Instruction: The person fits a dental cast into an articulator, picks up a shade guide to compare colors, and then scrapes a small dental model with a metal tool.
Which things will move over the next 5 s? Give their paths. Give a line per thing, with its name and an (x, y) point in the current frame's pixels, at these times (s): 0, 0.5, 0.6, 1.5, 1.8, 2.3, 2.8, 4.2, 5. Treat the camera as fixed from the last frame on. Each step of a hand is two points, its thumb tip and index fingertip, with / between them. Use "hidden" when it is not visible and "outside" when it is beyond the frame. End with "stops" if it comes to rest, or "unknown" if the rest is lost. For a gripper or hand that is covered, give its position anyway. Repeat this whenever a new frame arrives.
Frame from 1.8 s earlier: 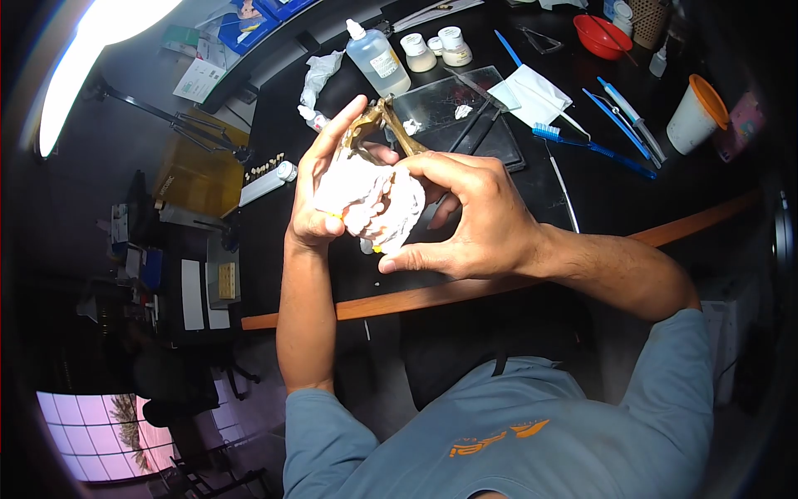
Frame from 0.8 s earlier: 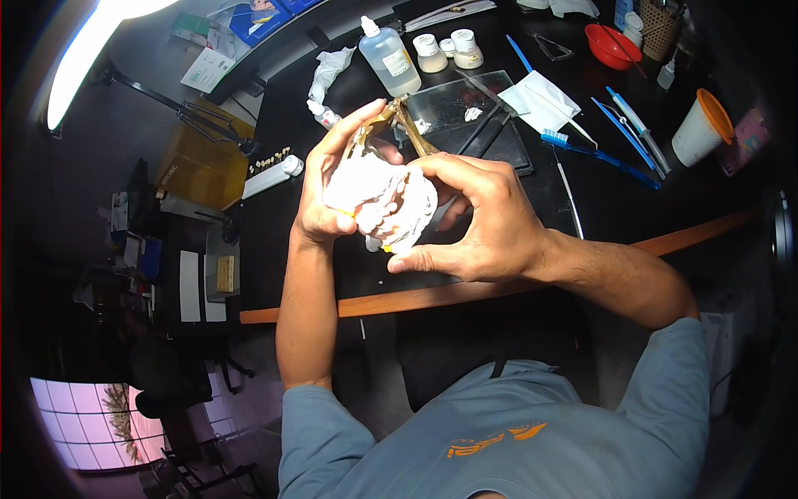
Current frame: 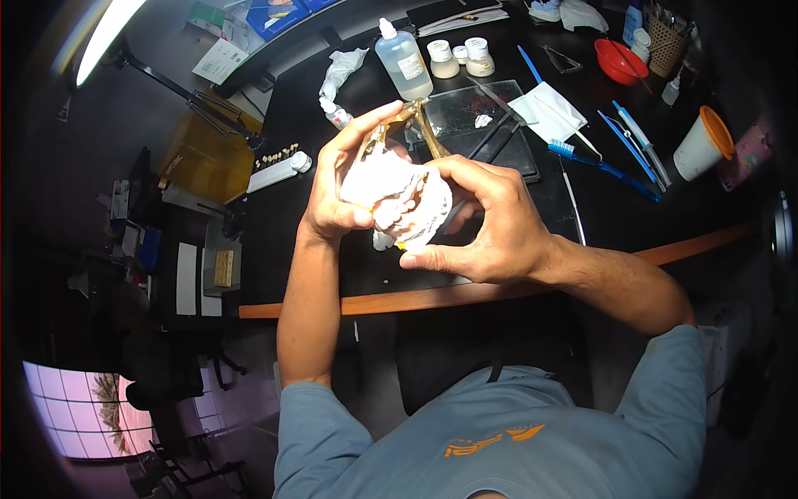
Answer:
brass articulator with white dental casts: (397, 186) (396, 185) (392, 184) (397, 187) (397, 190) (397, 192) (394, 199) (395, 202) (396, 193)

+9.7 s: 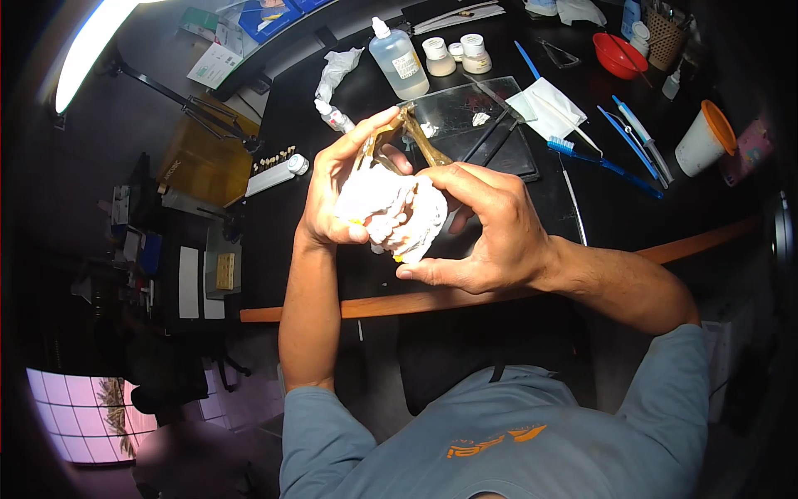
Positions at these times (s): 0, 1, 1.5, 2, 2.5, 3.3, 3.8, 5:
brass articulator with white dental casts: (391, 197) (391, 204) (391, 202) (390, 202) (390, 203) (391, 204) (390, 202) (362, 195)
left hand: (365, 233)/(393, 109) (366, 247)/(393, 112) (366, 245)/(393, 113) (366, 242)/(395, 112) (364, 242)/(395, 114) (364, 244)/(392, 115) (363, 245)/(392, 114) (246, 212)/(362, 103)

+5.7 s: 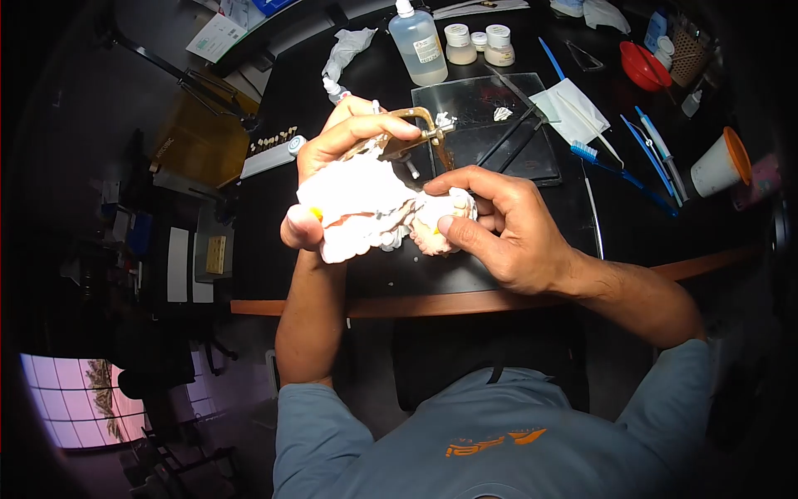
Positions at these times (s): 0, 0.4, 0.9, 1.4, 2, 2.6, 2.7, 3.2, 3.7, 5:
brass articulator with white dental casts: (380, 200) (386, 207) (381, 199) (385, 184) (395, 184) (416, 191) (418, 191) (410, 184) (433, 144) (444, 175)
left hand: (259, 243)/(406, 127) (267, 290)/(406, 137) (241, 251)/(405, 129) (261, 186)/(400, 117) (301, 198)/(406, 99) (376, 224)/(412, 102) (384, 225)/(414, 101) (365, 204)/(394, 97) (385, 134)/(427, 76) (456, 221)/(433, 125)
right hand: (445, 222)/(432, 200) (454, 211)/(435, 191) (450, 216)/(432, 199) (451, 218)/(431, 188) (435, 267)/(426, 186) (432, 277)/(426, 179) (433, 273)/(427, 182) (433, 268)/(430, 163) (457, 199)/(457, 127) (467, 213)/(466, 176)

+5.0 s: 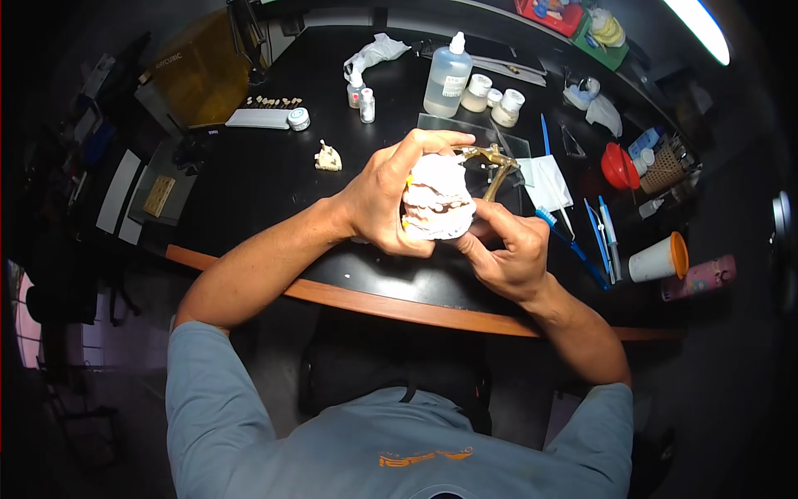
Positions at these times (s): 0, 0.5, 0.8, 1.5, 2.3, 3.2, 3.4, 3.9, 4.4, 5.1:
brass articulator with white dental casts: (443, 193) (439, 206) stops
left hand: (436, 236)/(457, 150) (427, 246)/(448, 166) (429, 251)/(448, 166) stops
right hand: (448, 232)/(459, 202) (443, 244)/(453, 218) (440, 248)/(453, 219) stops

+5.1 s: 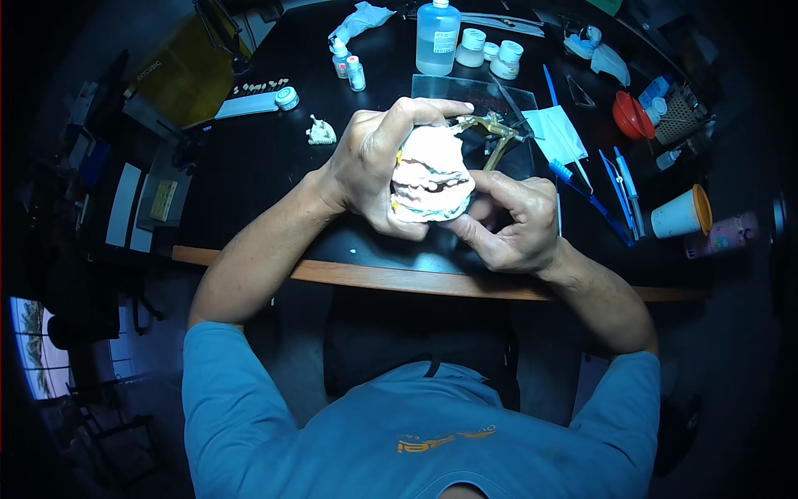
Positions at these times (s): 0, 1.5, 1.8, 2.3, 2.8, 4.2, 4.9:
brass articulator with white dental casts: (438, 171) (433, 156) (442, 158) (430, 159) (437, 160) (428, 146) (371, 82)
small bluish-white dental model: hidden hidden hidden hidden hidden (588, 21) (455, 239)
left hand: (435, 222)/(447, 122) (437, 203)/(432, 104) (437, 194)/(435, 105) (427, 181)/(425, 122) (439, 197)/(434, 116) (428, 170)/(416, 83) (396, 111)/(353, 21)
right hand: (448, 216)/(452, 181) outside outside outside outside (607, 9)/outside (483, 275)/(472, 259)

